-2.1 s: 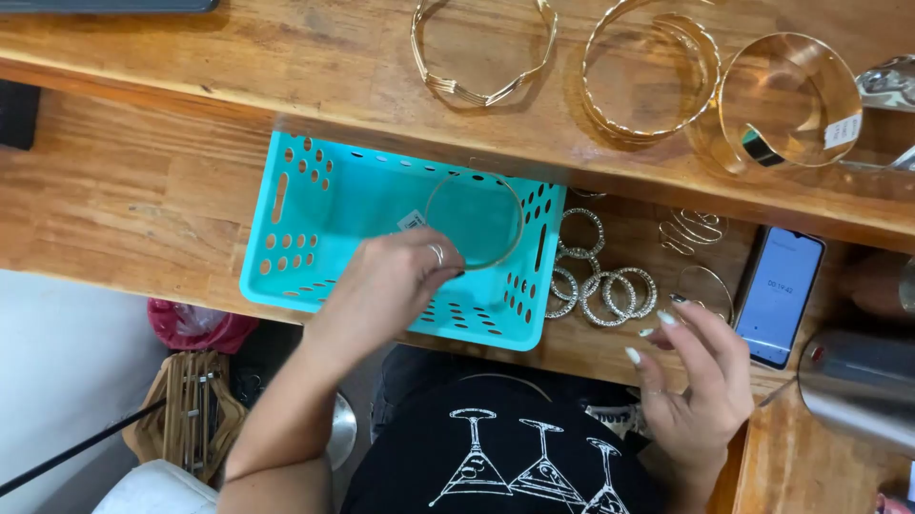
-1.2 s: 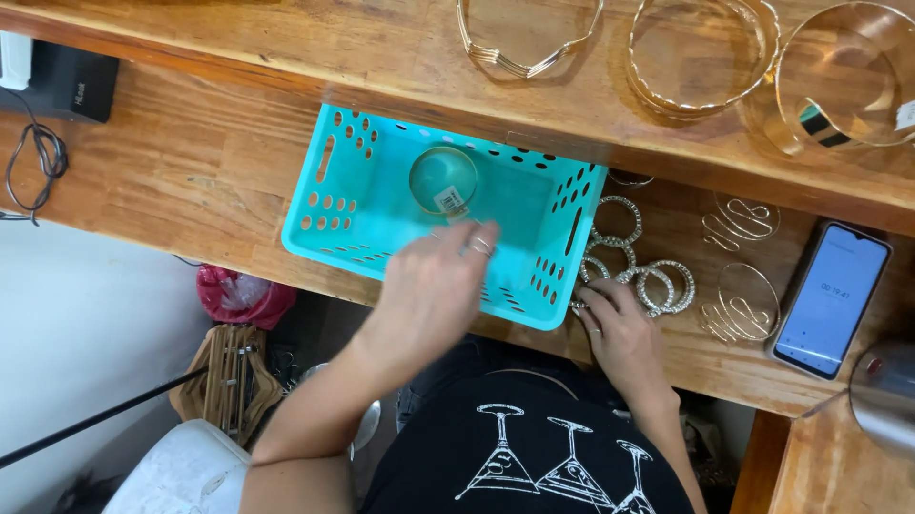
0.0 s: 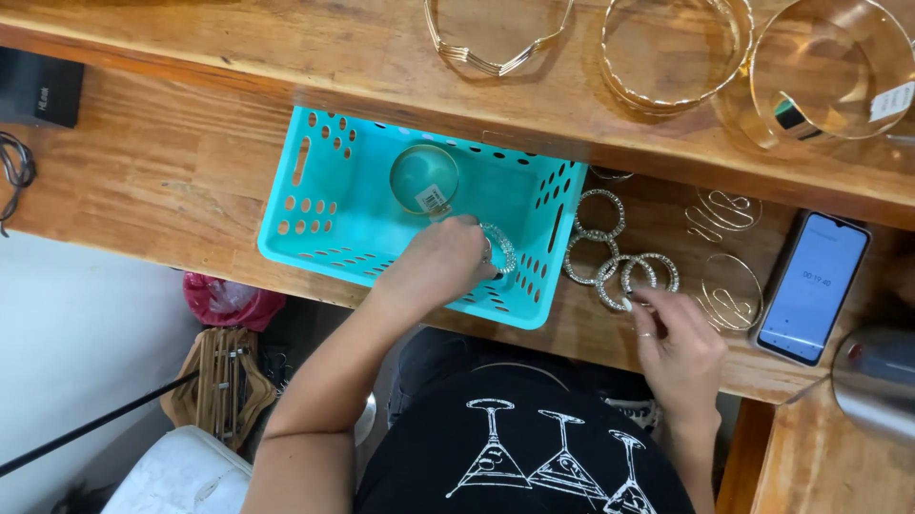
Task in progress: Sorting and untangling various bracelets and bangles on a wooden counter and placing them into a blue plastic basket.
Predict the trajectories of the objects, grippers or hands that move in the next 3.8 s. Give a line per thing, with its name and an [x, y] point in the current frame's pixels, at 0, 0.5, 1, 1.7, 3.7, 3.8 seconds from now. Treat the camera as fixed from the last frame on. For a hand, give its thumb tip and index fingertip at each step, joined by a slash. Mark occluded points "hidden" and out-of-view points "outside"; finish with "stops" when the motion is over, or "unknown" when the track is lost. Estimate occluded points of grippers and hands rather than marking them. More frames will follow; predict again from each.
rhinestone bracelet: [625, 283] [652, 272] [575, 300] [514, 191] [504, 204] [504, 204]
gold wire swirl cuff: [722, 213] [722, 213] [722, 213] [715, 236] [374, 167] [374, 167]
left hand: [495, 271]/[474, 272] [514, 264]/[523, 225] [543, 335]/[546, 334] [482, 226]/[501, 230] [551, 339]/[537, 257] [579, 374]/[556, 274]
right hand: [634, 306]/[636, 290] [651, 303]/[654, 290] [604, 345]/[612, 329] [739, 247]/[738, 239] unknown

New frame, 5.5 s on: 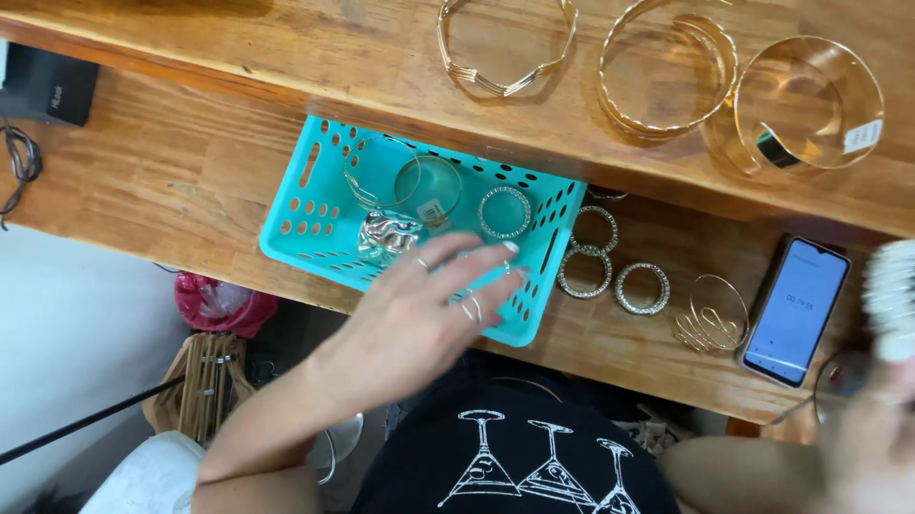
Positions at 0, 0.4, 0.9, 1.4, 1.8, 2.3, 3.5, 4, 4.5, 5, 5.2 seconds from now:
rhinestone bracelet: [892, 297] [547, 310] [443, 262] [442, 248] stops
rhinestone bracelet: [583, 271] [583, 271] [583, 271] [583, 271] [583, 271] [583, 271] [583, 271] [583, 271] [585, 269] [627, 293] [613, 361]
wide smooth gold cuff with tag: [808, 104] [808, 104] [808, 104] [853, 183] [501, 212] stops
gold zigzag cuff: [508, 33] [508, 33] [508, 33] [508, 33] [508, 33] [511, 32] [486, 277] hidden hidden hidden hidden
twisted gold spiral armlet: [668, 63] [668, 63] [668, 63] [668, 63] [668, 63] [668, 63] [693, 79] [514, 282] [454, 190] stops
left hand: [491, 311]/[515, 277] [522, 347]/[526, 332] [421, 272]/[434, 282] [471, 258]/[467, 260] [438, 151]/[440, 84] [496, 102]/[498, 80] [497, 304]/[487, 295] [500, 335]/[476, 311] [429, 220]/[436, 225] [549, 295]/[584, 262] [590, 365]/[604, 337]
right hand: [847, 353]/[838, 345] [570, 358]/[570, 343] [814, 185]/[880, 152] [827, 273]/[832, 263] [502, 247]/[520, 253] [519, 260]/[526, 241] [664, 158]/[678, 166] [570, 344]/[579, 321] [572, 299]/[580, 281] [638, 324]/[641, 318] [628, 386]/[630, 367]

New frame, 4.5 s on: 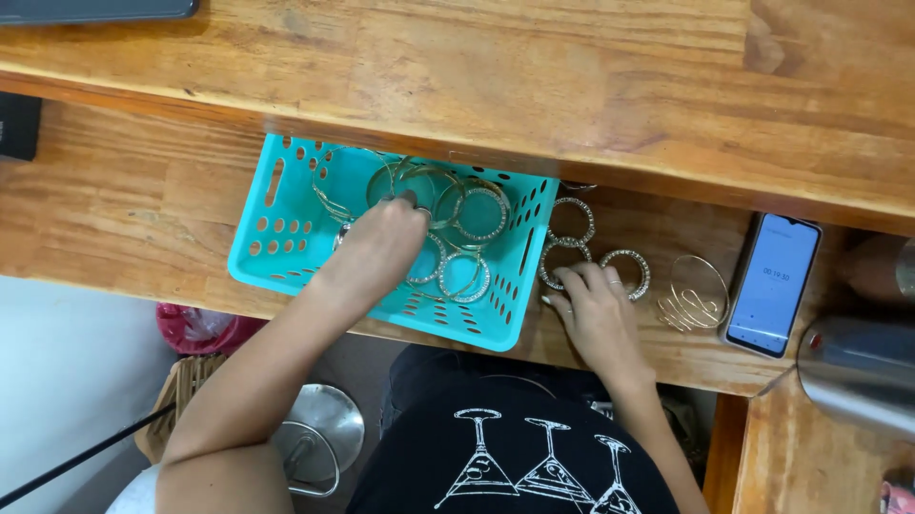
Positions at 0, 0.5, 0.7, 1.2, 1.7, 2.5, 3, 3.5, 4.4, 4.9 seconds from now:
rhinestone bracelet: [565, 263] [606, 286] [596, 359] [469, 285] [465, 273] stops
rhinestone bracelet: [569, 221] [569, 221] [569, 221] [569, 221] [576, 249] [492, 205] [480, 209] stops
rhinestone bracelet: [625, 274] [625, 274] [625, 274] [625, 274] [625, 274] [625, 274] [613, 274] [568, 344] hidden hidden
gold wire swirl cuff: [692, 294] [692, 294] [692, 294] [692, 294] [692, 294] [692, 294] [692, 294] [692, 294] [652, 291] [447, 269]
left hand: [403, 228]/[411, 232] [526, 299]/[557, 263] [572, 366]/[583, 337] [467, 325]/[464, 316] [470, 290]/[464, 252] [466, 238]/[482, 234] [527, 262]/[534, 245] [580, 384]/[552, 364] [502, 323]/[495, 263] [434, 312]/[422, 303]
right hand: [554, 294]/[561, 275] [619, 316]/[622, 309] [614, 381]/[614, 361] [588, 265]/[589, 234] [589, 266]/[590, 258] [611, 322]/[617, 294] [596, 294]/[602, 281] [594, 377]/[589, 361] [661, 342]/[659, 342] [584, 273]/[590, 242]

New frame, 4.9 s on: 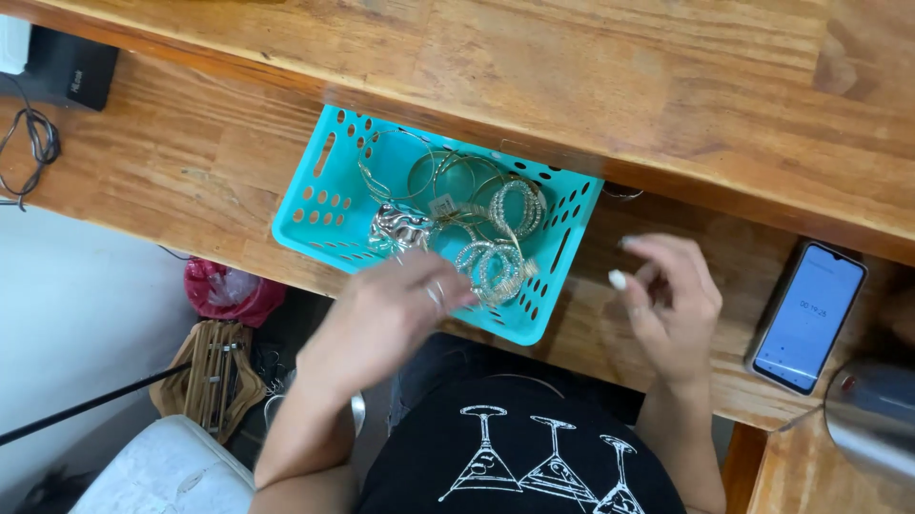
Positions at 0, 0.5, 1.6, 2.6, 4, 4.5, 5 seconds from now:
thin gold wire cuff: [622, 191] hidden [516, 239] hidden hidden hidden hidden
wide smooth gold cuff with tag: [508, 208] [508, 208] [508, 208] [508, 208] [523, 203] [522, 206] [524, 233]
silver openwork cuff: hidden hidden hidden hidden [793, 78] [773, 89] [773, 89]
left hand: [468, 297]/[458, 286] [413, 213]/[400, 167] [490, 325]/[488, 324] [541, 283]/[549, 227] [513, 215]/[509, 227] [512, 221]/[524, 226] [485, 237]/[502, 266]
right hand: [620, 279]/[630, 250] [609, 209]/[619, 182] [522, 263]/[526, 280] [598, 316]/[574, 309] [719, 114]/[762, 117] [755, 229]/[769, 226] [563, 239]/[554, 176]

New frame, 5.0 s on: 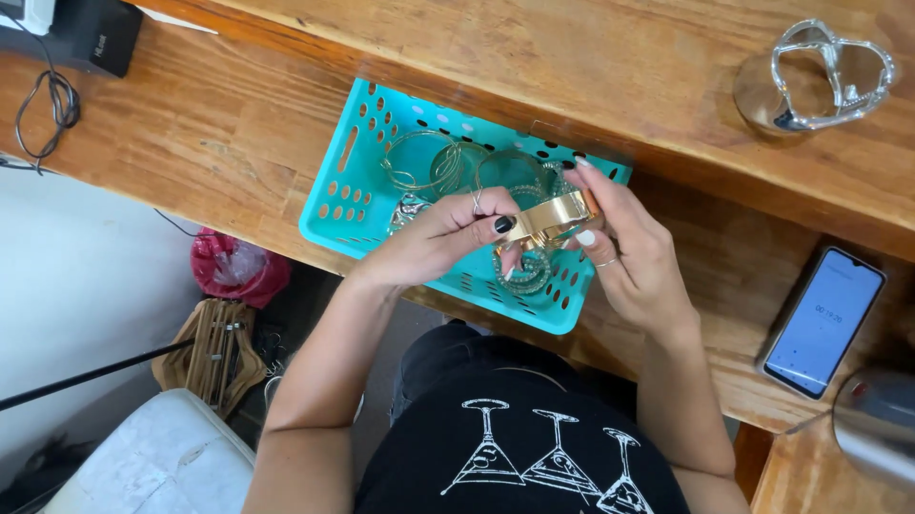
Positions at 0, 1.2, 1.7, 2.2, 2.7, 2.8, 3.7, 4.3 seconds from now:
wide smooth gold cuff with tag: [550, 218] hidden hidden outside stops
gold zigzag cuff: [518, 257] [497, 229] [546, 101] [634, 52] [634, 37] stops
twisted gold spiral armlet: [510, 180] [510, 180] [507, 182] [505, 183] [504, 184] [504, 186] [488, 8] [470, 9]
left hand: [511, 221]/[525, 250] [474, 211]/[499, 203] [511, 189]/[520, 169] [570, 77]/[563, 93] [488, 220]/[490, 231] [496, 226]/[495, 242] [481, 63]/[434, 33] [565, 233]/[555, 226]

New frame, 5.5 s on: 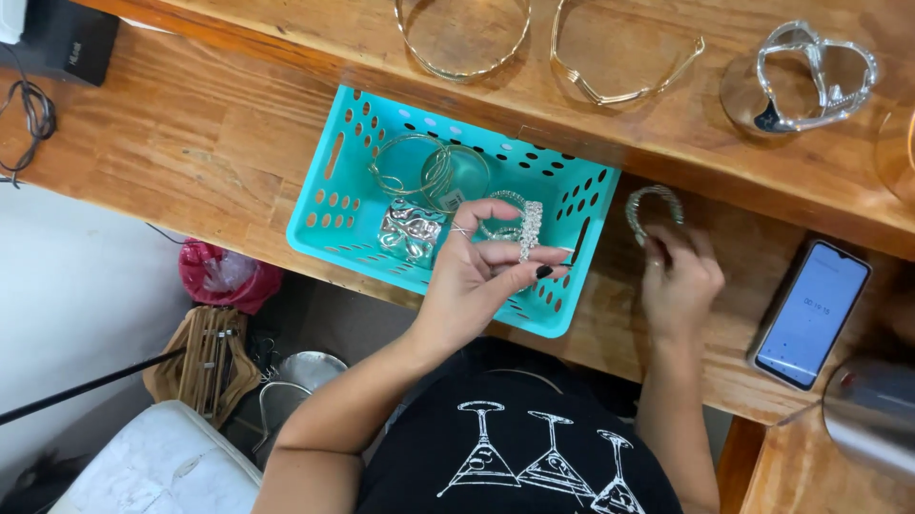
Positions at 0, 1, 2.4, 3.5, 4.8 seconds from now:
rhinestone bracelet: hidden [515, 265] [784, 172] [765, 128] [765, 128]
rhinestone bracelet: [655, 216] [626, 222] stops
rhinestone bracelet: [530, 231] [699, 258] [678, 258] stops
wide hammered silver cuff: [410, 231] [410, 231] [410, 231] hidden [632, 330]
left hand: [548, 273]/[518, 229] [509, 271]/[503, 250] [583, 343]/[608, 277] [460, 235]/[430, 174] [608, 394]/[667, 363]
right hand: [646, 237]/[652, 231] [724, 256]/[727, 247] [796, 207]/[782, 178] [629, 349]/[625, 327] [635, 380]/[696, 304]

